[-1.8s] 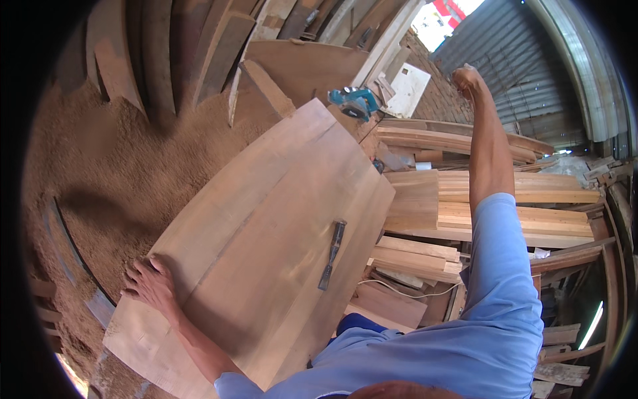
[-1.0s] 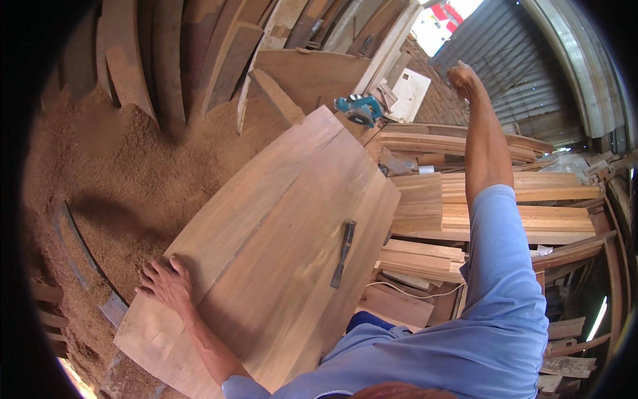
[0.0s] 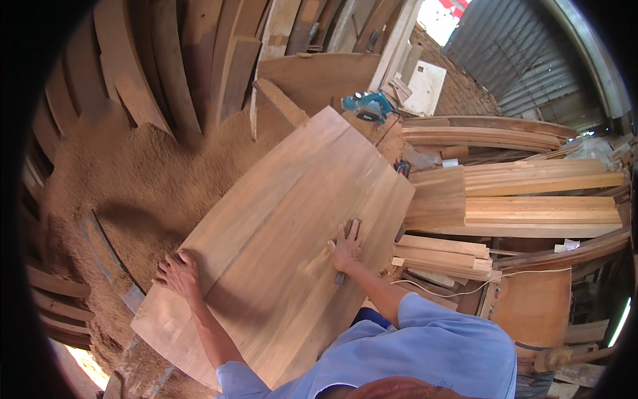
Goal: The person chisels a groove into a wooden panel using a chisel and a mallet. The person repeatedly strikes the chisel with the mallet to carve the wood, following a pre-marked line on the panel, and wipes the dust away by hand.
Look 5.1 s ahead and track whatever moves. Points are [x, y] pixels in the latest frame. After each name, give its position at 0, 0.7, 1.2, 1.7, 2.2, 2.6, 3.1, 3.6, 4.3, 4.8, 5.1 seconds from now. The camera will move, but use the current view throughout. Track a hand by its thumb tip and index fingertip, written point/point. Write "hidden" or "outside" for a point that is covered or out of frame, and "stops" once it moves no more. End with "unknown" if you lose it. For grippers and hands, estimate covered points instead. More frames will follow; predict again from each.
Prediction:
dark metal chisel with worn handle: [348, 251] [354, 247] [353, 252] [350, 248] [347, 250] [347, 242] [342, 237] [349, 246] [350, 244] [344, 239] [341, 236]
left hand: [180, 252]/[168, 257] [229, 282]/[205, 276] [273, 346]/[251, 355] [264, 352]/[248, 370] [248, 361]/[230, 377] [226, 374]/[227, 380] [226, 381]/[226, 383] [252, 343]/[229, 349] [220, 312]/[198, 311] [211, 314]/[188, 315] [210, 319]/[187, 322]
right hand: [330, 243]/[343, 225] [318, 234]/[333, 214] [317, 232]/[328, 219] [317, 228]/[324, 221] [328, 232]/[338, 207] [327, 234]/[338, 215] [318, 230]/[331, 216] [326, 237]/[340, 222] [335, 238]/[342, 228] [327, 241]/[328, 246] [325, 243]/[328, 252]

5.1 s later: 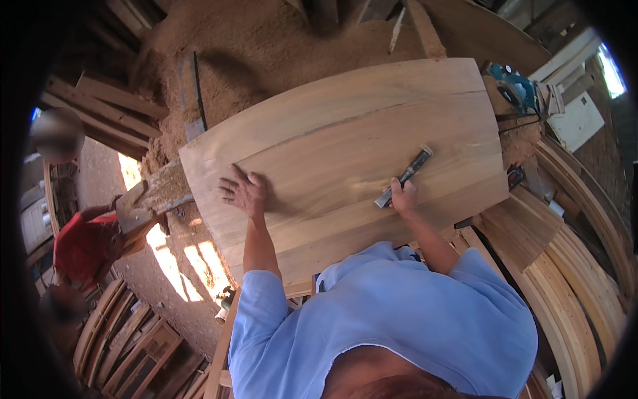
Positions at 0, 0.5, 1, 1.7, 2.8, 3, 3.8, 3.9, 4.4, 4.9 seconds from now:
dark metal chisel with worn handle: [404, 177] [407, 175] [385, 186] [381, 185] [372, 191] [348, 208] [326, 220] [323, 220] [314, 220] [304, 159]
left hand: [251, 173]/[230, 166] [259, 164]/[239, 148] [263, 116]/[246, 97] [269, 171]/[258, 148] [273, 174]/[263, 150] [265, 203]/[258, 178] [247, 186]/[237, 162] [248, 180]/[238, 155] [279, 143]/[283, 114] [334, 138]/[343, 129]
right hand: [394, 178]/[392, 187] [395, 174]/[395, 183] [372, 190]/[380, 195] [373, 186]/[380, 192] [362, 194]/[375, 196] [336, 213]/[350, 214] [313, 225]/[324, 228] [312, 226]/[322, 229] [302, 231]/[306, 237] [288, 175]/[290, 182]

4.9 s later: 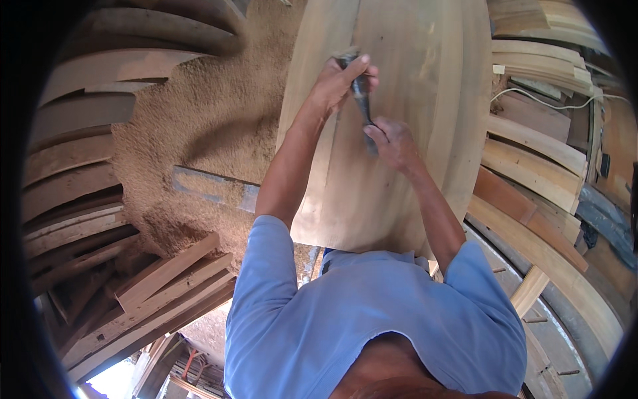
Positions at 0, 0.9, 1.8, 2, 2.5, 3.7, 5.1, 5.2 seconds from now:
dark metal chisel with worn handle: [363, 103] [362, 101] [370, 279] [347, 260] [363, 272] [366, 272] [366, 279] [367, 280]
left hand: [362, 58]/[353, 54] [394, 80]/[385, 77] [337, 106]/[316, 84] [335, 98]/[314, 78] unknown
right hand: [368, 129]/[375, 134] [354, 124]/[359, 122] [365, 280]/[365, 280] [340, 265]/[341, 264] [358, 273]/[358, 272] [362, 273]/[362, 269] [364, 277]/[362, 273] [365, 278]/[363, 274]

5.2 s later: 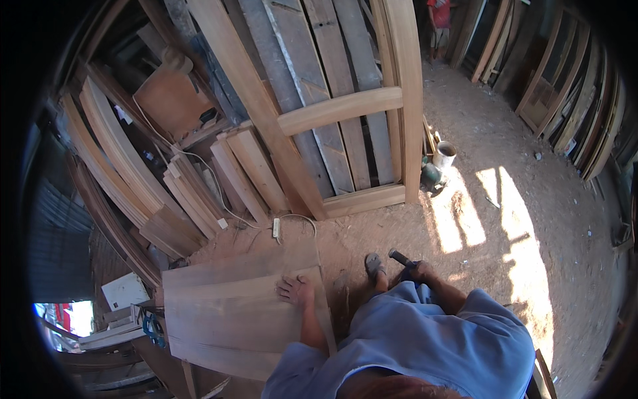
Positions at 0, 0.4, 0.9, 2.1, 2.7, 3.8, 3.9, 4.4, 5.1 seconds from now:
dark metal chisel with worn handle: [412, 265] [412, 266] [411, 267] [415, 263] [401, 226] [425, 272] [433, 268] [419, 275] [407, 242]
right hand: [409, 270]/[410, 271] [410, 272]/[413, 274] [410, 271]/[412, 271] [410, 267]/[414, 268] [399, 238]/[404, 237] [425, 276]/[425, 279] [429, 275]/[430, 278] [417, 279]/[420, 283] [404, 247]/[410, 250]

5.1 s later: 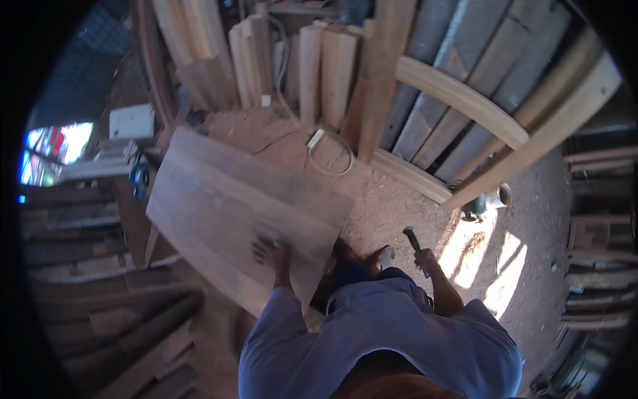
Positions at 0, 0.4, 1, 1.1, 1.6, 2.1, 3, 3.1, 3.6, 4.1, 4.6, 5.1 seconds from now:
dark metal chisel with worn handle: [418, 250] [364, 175] [237, 236] [226, 248] [219, 263] [216, 259] [213, 251] [204, 249] [218, 240] [221, 253] stops
left hand: [277, 242]/[255, 240] [281, 249]/[260, 247] [215, 249]/[208, 251] [204, 244]/[207, 239] [195, 250]/[199, 255] [189, 244]/[195, 251] [186, 238]/[188, 246] [180, 235]/[182, 241] [218, 232]/[207, 230] [209, 248]/[205, 249] stops
right hand: [412, 253]/[415, 259] [360, 181]/[362, 184] [244, 241]/[247, 245] [236, 252]/[238, 254] [247, 265]/[243, 261] [242, 261]/[238, 256] [238, 256]/[236, 250] [231, 253]/[229, 247] [222, 242]/[216, 242] [231, 251]/[227, 250] stops

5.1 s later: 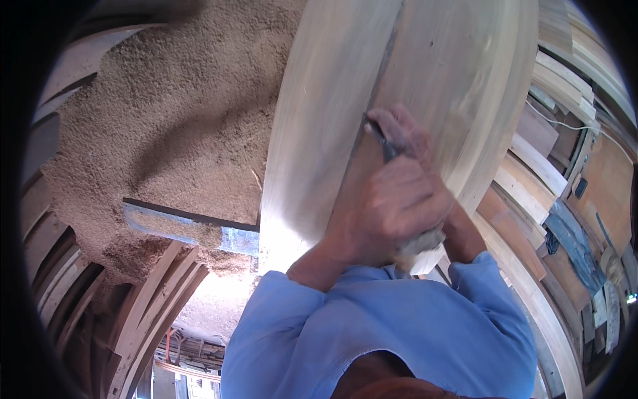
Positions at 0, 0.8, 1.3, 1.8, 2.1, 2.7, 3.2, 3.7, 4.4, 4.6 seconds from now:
dark metal chisel with worn handle: [394, 158] [397, 143] [390, 172] [380, 187] [394, 151] [372, 204] [362, 229] [450, 199] [365, 184] [331, 195]
left hand: [445, 210]/[449, 193] [446, 204]/[449, 184] [441, 226]/[439, 208] [428, 229]/[435, 217] [439, 208]/[445, 194] [422, 246]/[423, 235] [411, 275]/[406, 259] [335, 175]/[301, 122] [412, 195]/[406, 156] [362, 184]/[350, 165]
right hand: [369, 126]/[371, 117] [372, 113]/[374, 105] [365, 138]/[369, 131] [364, 144]/[363, 133] [368, 127]/[370, 119] [353, 160]/[356, 154] [347, 193]/[345, 185] [417, 181]/[416, 174] [350, 204]/[352, 182] [338, 223]/[343, 207]

